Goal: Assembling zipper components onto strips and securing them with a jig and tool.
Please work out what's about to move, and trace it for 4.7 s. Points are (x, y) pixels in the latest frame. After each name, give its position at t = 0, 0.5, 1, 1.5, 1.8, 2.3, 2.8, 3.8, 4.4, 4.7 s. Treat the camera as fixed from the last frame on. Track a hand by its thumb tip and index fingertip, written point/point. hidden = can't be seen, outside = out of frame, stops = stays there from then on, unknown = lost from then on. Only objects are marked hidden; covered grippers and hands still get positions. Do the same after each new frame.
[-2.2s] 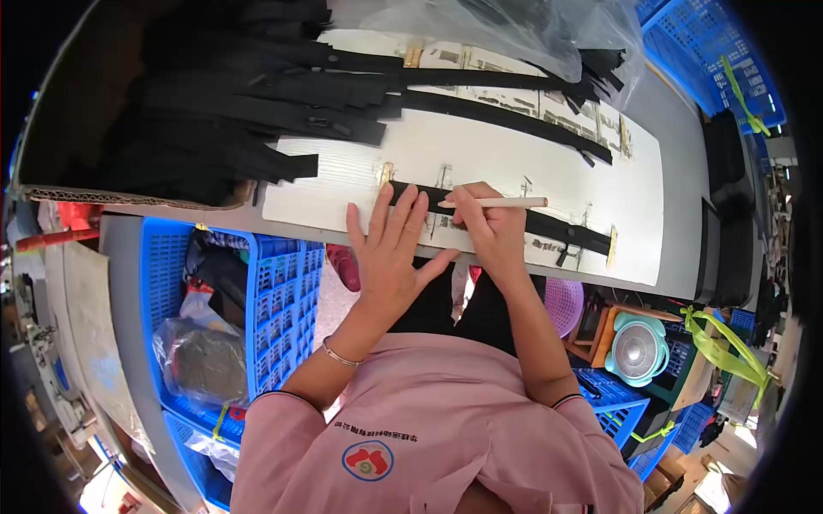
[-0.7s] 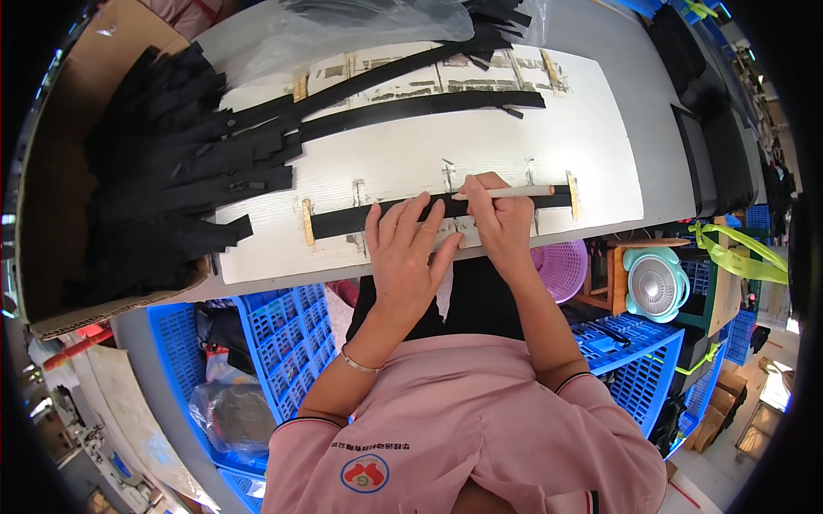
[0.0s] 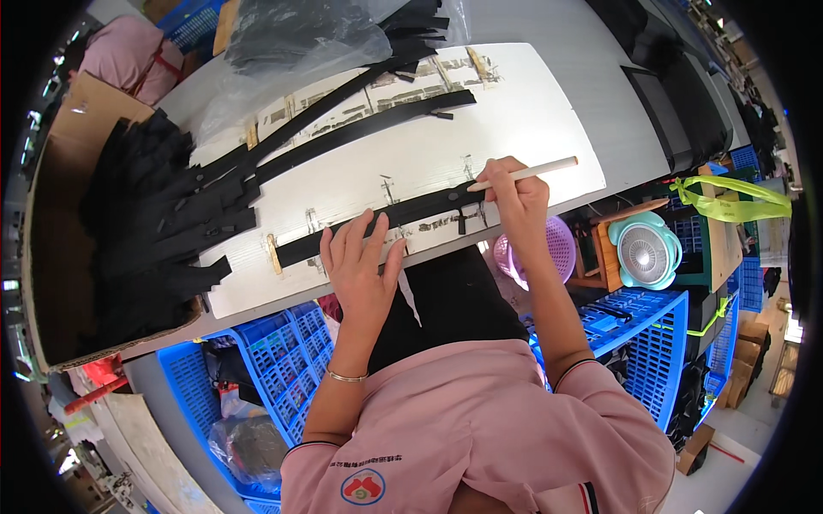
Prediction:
white marking pencil: (523, 173) (512, 168) (511, 169) (512, 168) (540, 176) (539, 172) (547, 175) (525, 230) (531, 233) (415, 213)
black zipper strip: (392, 215) (388, 217) (386, 216) (387, 212) (393, 204) (380, 154) stops
black zipper strip: hidden hidden hidden hidden hidden hidden (226, 257) (397, 210) (397, 215) (376, 220)
left hand: (399, 245)/(384, 220) (465, 199)/(461, 186) (462, 197)/(461, 189) (462, 199)/(458, 187) (449, 218)/(441, 188) (302, 223)/(298, 185) (286, 224)/(283, 214) (396, 253)/(378, 222) (361, 267)/(311, 240) (360, 267)/(309, 240)
right hand: (488, 166)/(476, 182) (484, 161)/(475, 175) (485, 165)/(480, 177) (485, 169)/(480, 185) (515, 164)/(502, 179) (516, 159)/(504, 172) (523, 162)/(511, 175) (513, 211)/(511, 187) (518, 204)/(511, 180) (373, 214)/(367, 215)

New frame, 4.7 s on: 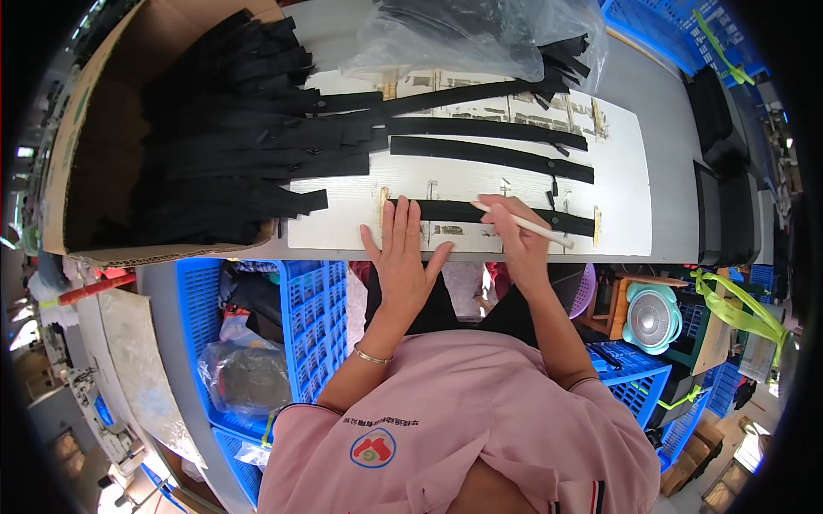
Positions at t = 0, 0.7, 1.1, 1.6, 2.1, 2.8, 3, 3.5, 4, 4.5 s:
white marking pencil: (525, 224) (479, 206) (472, 211) (554, 213) (544, 216) (537, 218) (541, 220) (598, 229) stops
black zipper strip: (478, 212) (516, 218) (509, 218) (490, 216) (493, 218) (487, 218) (485, 217) (486, 216) (470, 218) (469, 220)
left hand: (446, 246)/(412, 206) (451, 247)/(416, 206) (447, 248)/(415, 206) (445, 248)/(412, 207) (495, 257)/(483, 211) unknown
right hand: (492, 210)/(482, 207) (446, 198)/(442, 199) (439, 209)/(438, 217) (530, 198)/(517, 205) (520, 203)/(512, 210) (514, 208)/(508, 217) (515, 213)/(509, 222) (576, 212)/(570, 214) (570, 215)/(565, 215) (573, 218)/(566, 223)

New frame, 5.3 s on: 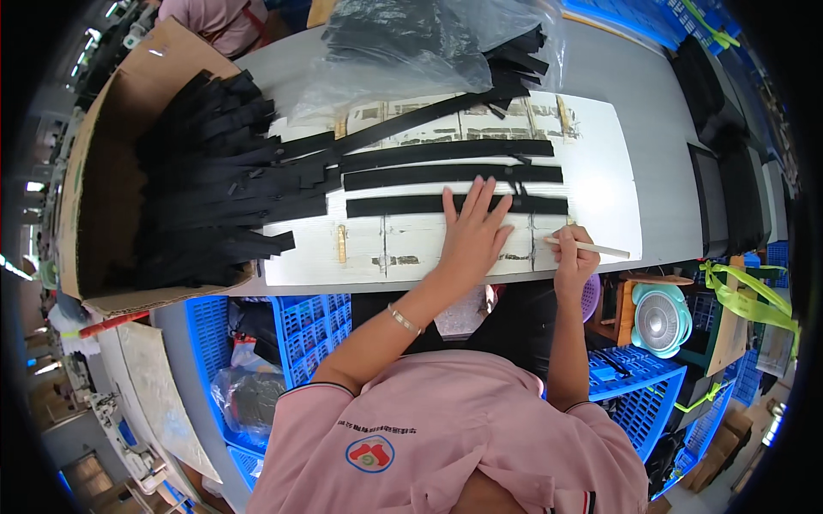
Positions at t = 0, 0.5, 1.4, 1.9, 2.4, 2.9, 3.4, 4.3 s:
white marking pencil: (588, 247) (584, 240) (575, 239) (573, 241) (505, 284) (555, 278) (565, 280) (435, 231)
black zipper strip: (458, 204) (463, 175) stops
black zipper strip: hidden hidden hidden (309, 202) (414, 224) (451, 226) (457, 237) (471, 237)
left hand: (508, 230)/(506, 198) (316, 195)/(313, 162) (292, 186)/(285, 174) (368, 197)/(367, 197) (464, 254)/(470, 235) (341, 230)/(314, 203) (399, 270)/(376, 233) (407, 276)/(382, 239)
right hand: (563, 230)/(555, 236) (559, 224)/(551, 230) (547, 222)/(542, 229) (546, 223)/(542, 221) (497, 266)/(505, 240) (547, 256)/(549, 237) (557, 258)/(560, 242) (401, 229)/(399, 227)

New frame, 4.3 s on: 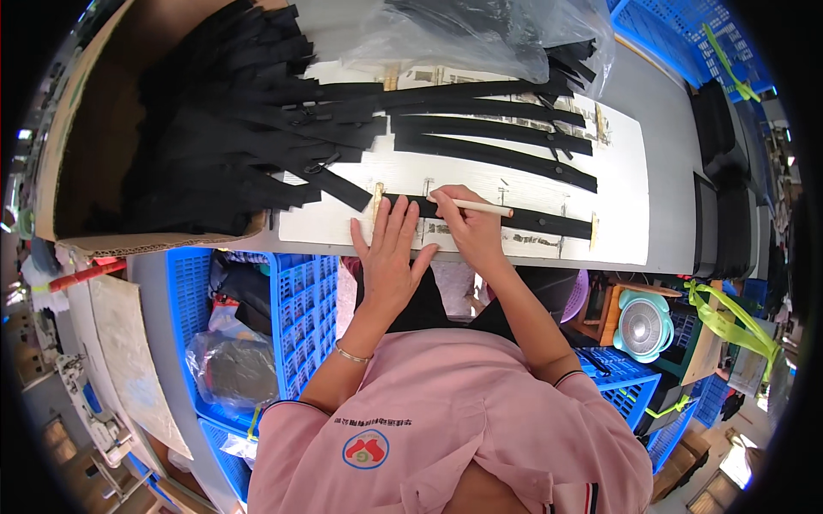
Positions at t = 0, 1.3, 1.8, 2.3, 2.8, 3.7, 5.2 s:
white marking pencil: (471, 206) (541, 219) (537, 216) (540, 222) (550, 225) (583, 225) (582, 214)
black zipper strip: (504, 217) hidden (487, 217) (488, 217) (490, 218) (475, 217) (491, 135)
right hand: (438, 198)/(432, 196) (508, 207)/(498, 211) (510, 203)/(504, 210) (511, 208)/(506, 217) (516, 220)/(512, 232) (565, 212)/(556, 217) (575, 197)/(554, 213)

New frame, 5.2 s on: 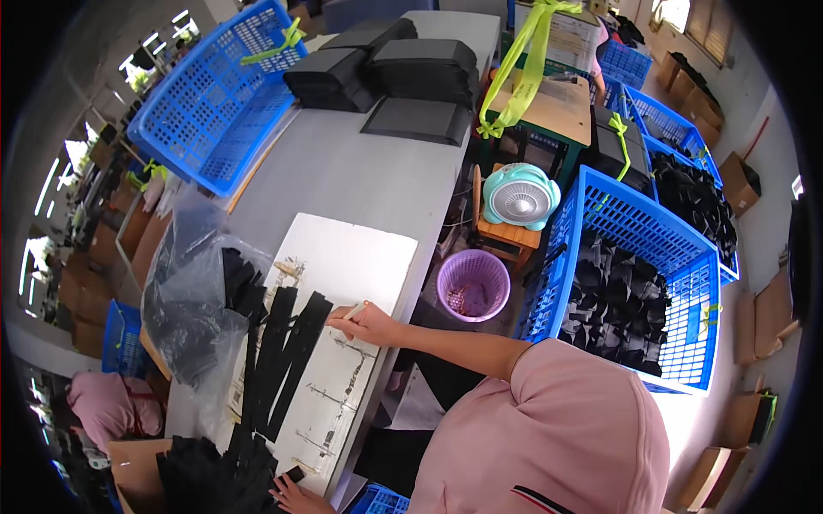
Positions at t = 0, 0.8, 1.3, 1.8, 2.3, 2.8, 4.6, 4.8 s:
white marking pencil: (352, 312) (369, 337) (392, 359) (396, 331) (401, 322) (401, 318) (329, 386) (336, 360)
black zipper strip: hidden (313, 441) (337, 415) (339, 394) (337, 390) (339, 389) (332, 405) (336, 397)
left hand: (297, 482)/(283, 475) (330, 390)/(325, 387) (349, 394)/(338, 387) (347, 436)/(323, 432) (345, 435)/(316, 436) (347, 436)/(312, 442) stops
right hand: (331, 324)/(349, 338) (341, 336)/(334, 330) (378, 362)/(365, 354) (383, 335)/(370, 330) (381, 319)/(374, 316) (383, 315)/(370, 314) (320, 407)/(327, 411) (324, 377)/(331, 381)

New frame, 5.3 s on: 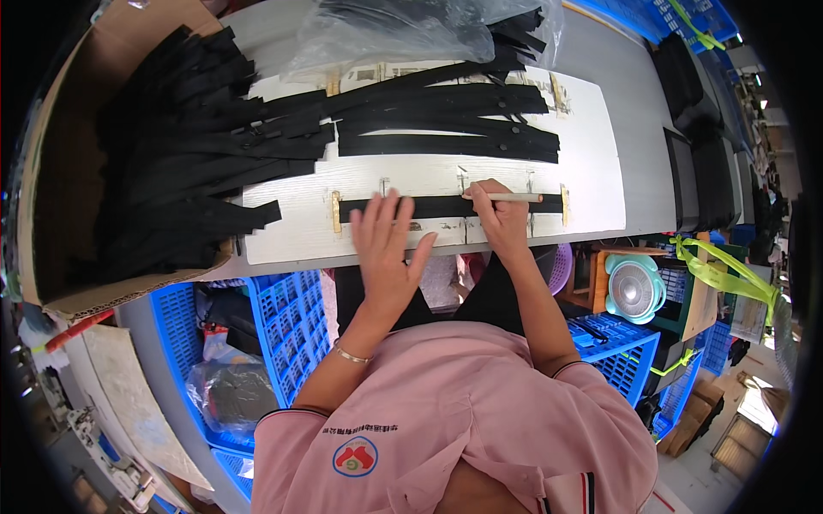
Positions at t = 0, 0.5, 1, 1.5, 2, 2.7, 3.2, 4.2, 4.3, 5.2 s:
white marking pencil: (504, 197) (501, 200) (544, 203) (558, 197) (555, 198) (578, 209) (576, 203) (575, 208) (570, 220) (549, 252)
black zipper strip: (450, 206) (455, 205) (459, 205) (451, 207) (455, 206) (455, 156) (462, 143) stops
black zipper strip: hidden hidden hidden hidden hidden hidden hidden (339, 202) (380, 210) (450, 202)
left hand: (427, 235)/(402, 199) (448, 217)/(448, 208) (445, 219)/(444, 210) (511, 214)/(513, 204) (512, 212)/(514, 204) (486, 175)/(508, 150) (316, 158)/(312, 128) (445, 207)/(455, 201) (481, 208)/(488, 199) (401, 235)/(385, 203)
right hand: (474, 187)/(468, 194) (471, 198)/(467, 207) (510, 197)/(500, 206) (536, 187)/(526, 192) (533, 192)/(525, 201) (556, 193)/(541, 201) (553, 187)/(540, 195) (558, 188)/(549, 175) (555, 195)/(549, 178) (542, 226)/(547, 207)

